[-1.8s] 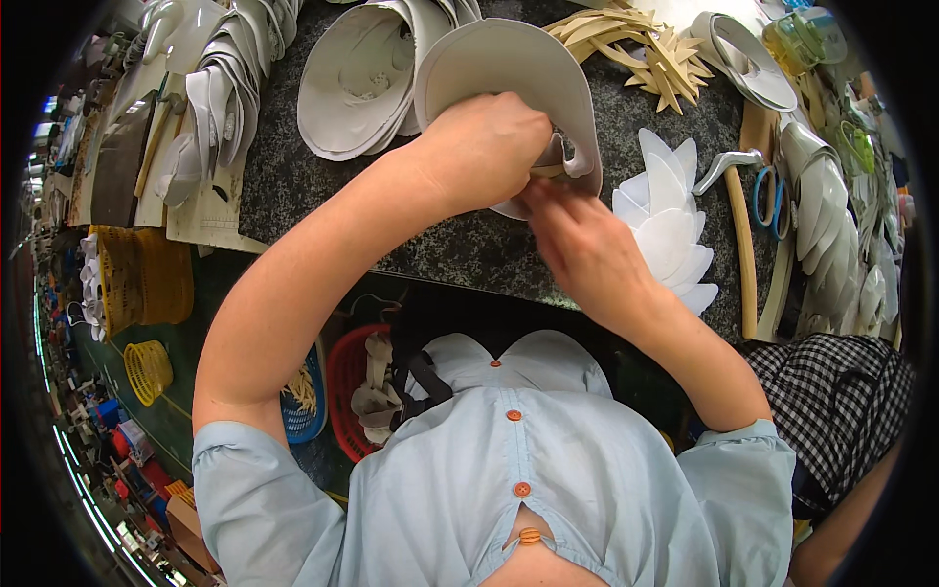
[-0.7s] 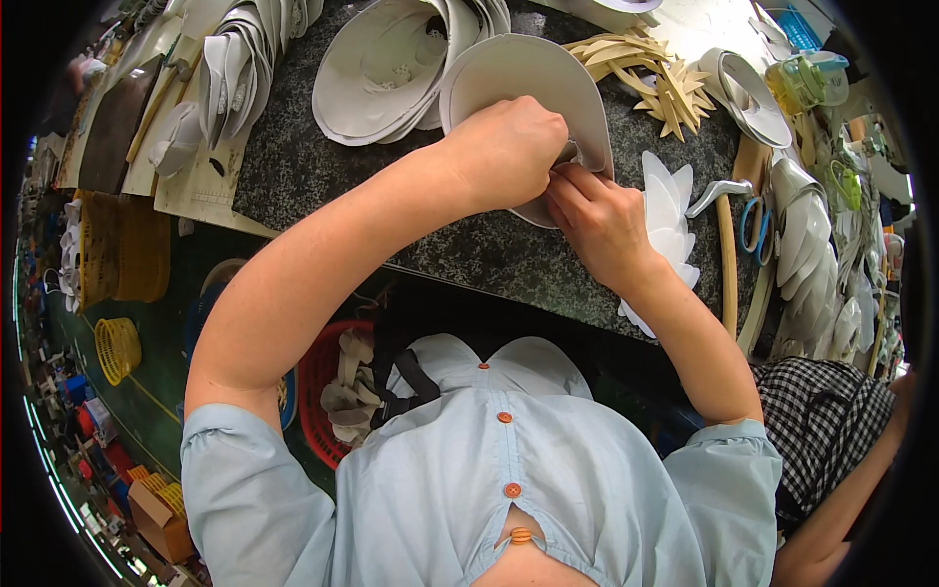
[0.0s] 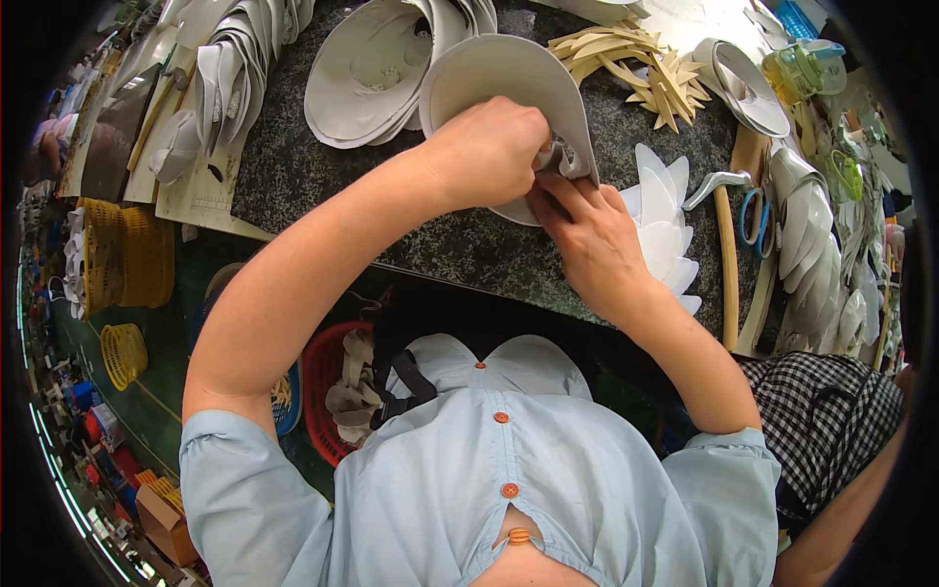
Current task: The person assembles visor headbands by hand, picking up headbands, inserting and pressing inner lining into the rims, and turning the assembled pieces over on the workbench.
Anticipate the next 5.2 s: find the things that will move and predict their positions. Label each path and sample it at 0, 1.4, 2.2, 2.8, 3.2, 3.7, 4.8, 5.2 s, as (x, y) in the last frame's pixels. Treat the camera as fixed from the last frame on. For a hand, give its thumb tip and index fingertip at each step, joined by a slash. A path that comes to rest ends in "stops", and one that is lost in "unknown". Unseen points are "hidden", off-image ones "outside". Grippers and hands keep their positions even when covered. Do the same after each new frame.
white visor piece with large rhinestone bow: (509, 97) (529, 101) (514, 100) (499, 154) (528, 167) (541, 157) (581, 141) (593, 146)
left hand: (527, 162)/(531, 157) (547, 158)/(552, 155) (544, 158)/(550, 152) (530, 254)/(546, 207) (533, 263)/(545, 230) (525, 256)/(539, 218) (568, 216)/(556, 211) (554, 224)/(561, 215)
right hand: (562, 229)/(535, 198) (572, 230)/(556, 195) (556, 239)/(535, 200) (587, 269)/(580, 245) (575, 245)/(555, 201) (587, 234)/(571, 188) (617, 218)/(604, 196) (617, 216)/(603, 194)

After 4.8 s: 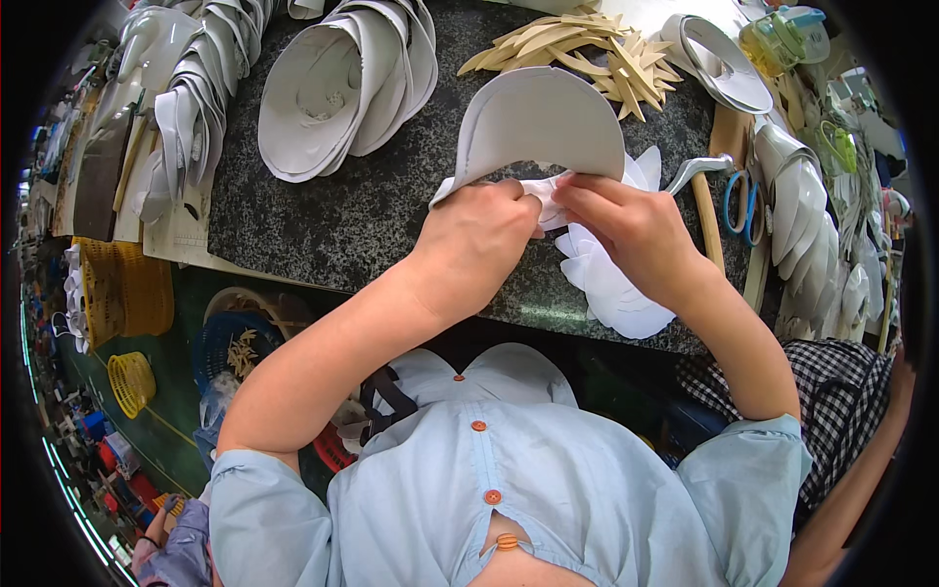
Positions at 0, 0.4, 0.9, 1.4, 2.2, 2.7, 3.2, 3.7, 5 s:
white visor piece with large rhinestone bow: (537, 144) (552, 147) (554, 172) (545, 109) (647, 122) (629, 287) (586, 331) (575, 334) (534, 337)
left hand: (530, 225)/(518, 221) (517, 234)/(523, 225) (504, 258)/(512, 238) (508, 241)/(479, 185) (507, 242)/(515, 183) (514, 244)/(530, 185) (505, 248)/(514, 192) (491, 234)/(517, 199) (506, 219)/(498, 210)
right hand: (584, 222)/(567, 201) (585, 218)/(567, 198) (568, 247)/(552, 222) (572, 196)/(564, 167) (609, 283)/(582, 283) (519, 289)/(516, 265) (568, 214)/(590, 196) (575, 212)/(587, 209) (536, 210)/(547, 198)

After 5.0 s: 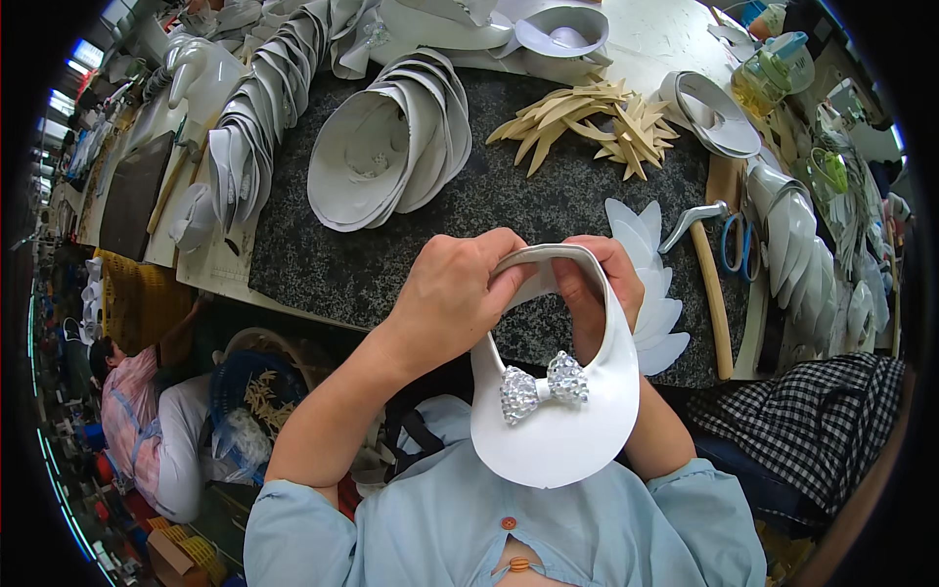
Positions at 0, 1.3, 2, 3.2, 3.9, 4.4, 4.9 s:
white visor piece with large rhinestone bow: (555, 370) (640, 238) (656, 252) (672, 296) (804, 293) (826, 310) (832, 308)
left hand: (530, 269)/(523, 262) (535, 326)/(550, 257) (556, 335)/(568, 244) (571, 319)/(582, 197) (596, 193)/(596, 190) (586, 177)/(591, 186) (574, 170)/(578, 184)
right hand: (554, 262)/(563, 251) (525, 275)/(539, 225) (546, 266)/(559, 232) (596, 225)/(618, 188) (789, 190)/(795, 191) (826, 220)/(823, 212) (825, 247)/(825, 226)

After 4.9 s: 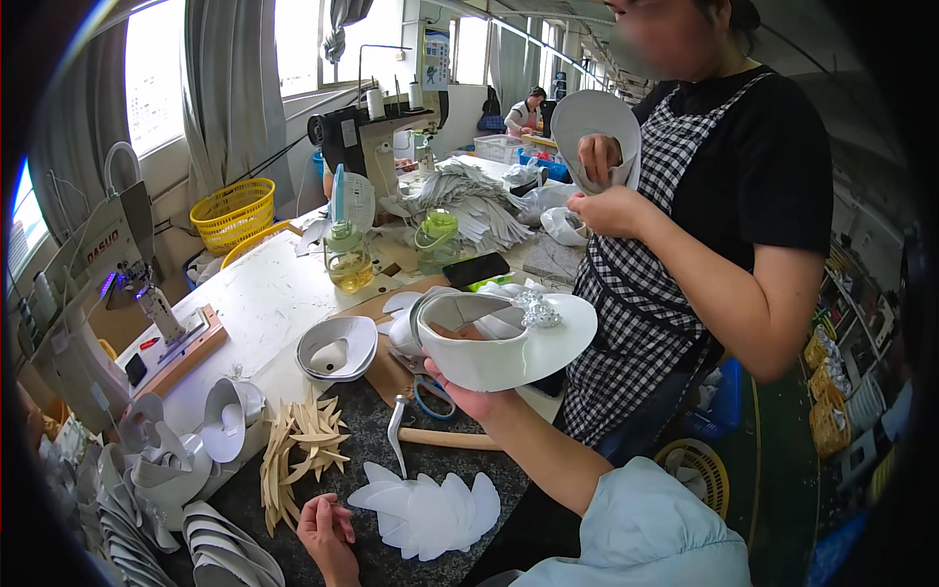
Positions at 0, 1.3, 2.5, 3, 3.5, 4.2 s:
white visor piece with large rhinestone bow: (506, 338) (503, 347) (501, 357) (505, 369) (493, 388) (401, 534)
left hand: (319, 497)/(331, 498) (323, 502)/(336, 502) (325, 502)/(339, 499) (328, 503)/(342, 500) (328, 502)/(342, 499) (366, 508)/(327, 487)
right hand: (453, 333)/(439, 321) (429, 336)/(426, 316) (412, 318)/(426, 302) (418, 318)/(429, 299) (421, 322)/(435, 304) (338, 478)/(346, 464)

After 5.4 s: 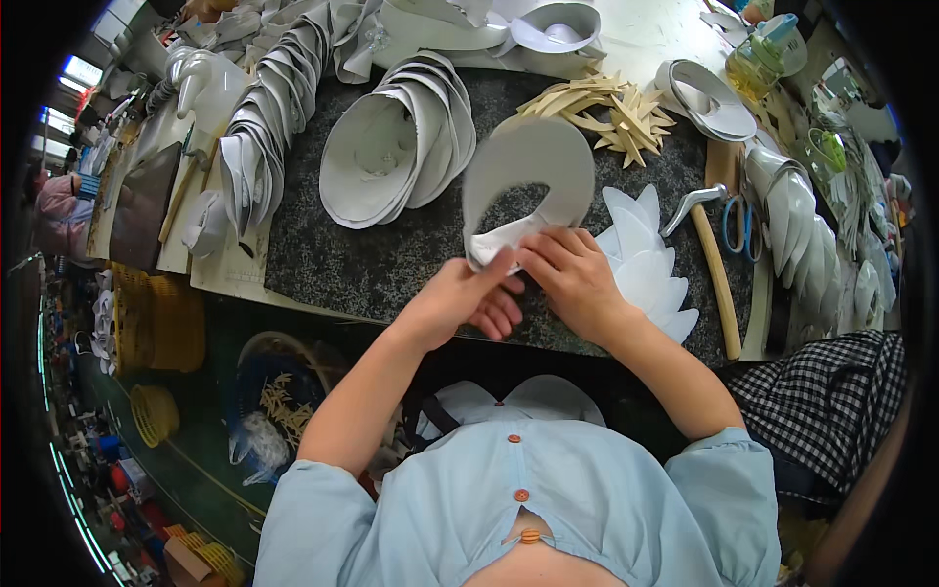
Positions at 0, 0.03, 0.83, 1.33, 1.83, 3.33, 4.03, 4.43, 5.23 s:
white visor piece with large rhinestone bow: (528, 191) (542, 209) (502, 187) (513, 200) (546, 187) (247, 182) stops
white visor piece with small rhinestone bow: (368, 157) (368, 157) (368, 157) (368, 157) (368, 157) (398, 187) (531, 244) (523, 290) (538, 244)
left hand: (511, 273)/(512, 289) (519, 292)/(517, 303) (488, 274)/(489, 273) (488, 291)/(490, 281) (470, 256)/(425, 193) (348, 180)/(327, 188) (487, 222)/(487, 162) (475, 193)/(505, 215) (523, 295)/(537, 260)
right hand: (534, 279)/(526, 261) (538, 281)/(527, 263) (521, 273)/(523, 267) (534, 286)/(530, 270) (504, 293)/(496, 277) (462, 206)/(450, 190) (592, 189)/(564, 235) (567, 193)/(559, 231) (563, 237)/(550, 202)

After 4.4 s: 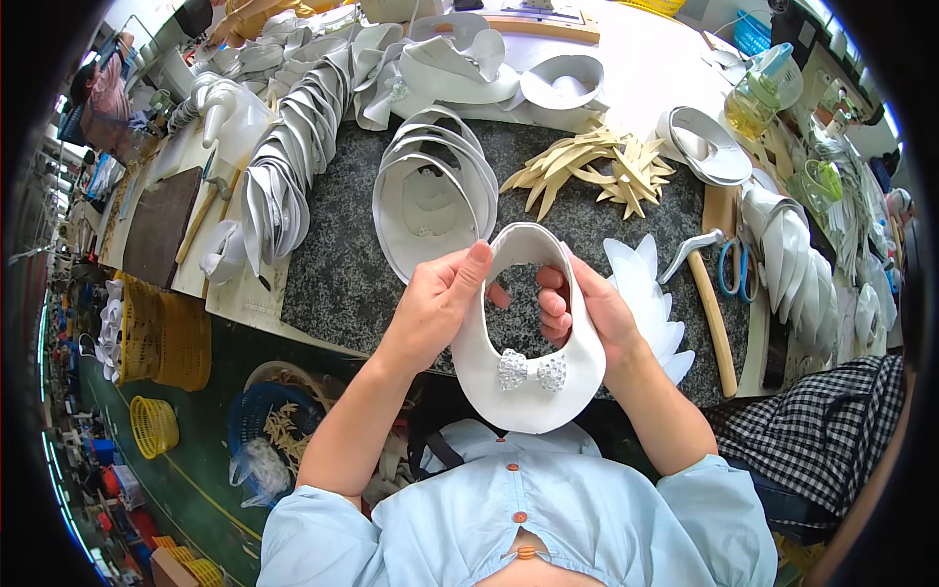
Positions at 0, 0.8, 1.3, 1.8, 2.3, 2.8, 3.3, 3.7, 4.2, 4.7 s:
white visor piece with small rhinestone bow: (527, 335) (543, 290) (543, 342) (507, 285) (502, 274) (526, 282) (529, 271) (495, 249) (497, 237) (509, 233)
left hand: (485, 245)/(512, 264) (527, 339)/(541, 306) (525, 341)/(539, 303) (515, 313)/(520, 304) (518, 323)/(528, 320) (537, 318)/(537, 309) (534, 319)/(534, 307) (525, 292)/(523, 279) (515, 275)/(525, 266) (522, 276)/(529, 273)
right hand: (570, 243)/(562, 279) (566, 284)/(555, 249) (575, 301)/(577, 245) (547, 299)/(550, 296) (572, 332)/(592, 345) (583, 327)/(578, 317) (569, 333)/(554, 319) (563, 340)/(552, 315) (566, 341)/(548, 313) (558, 335)/(551, 321)

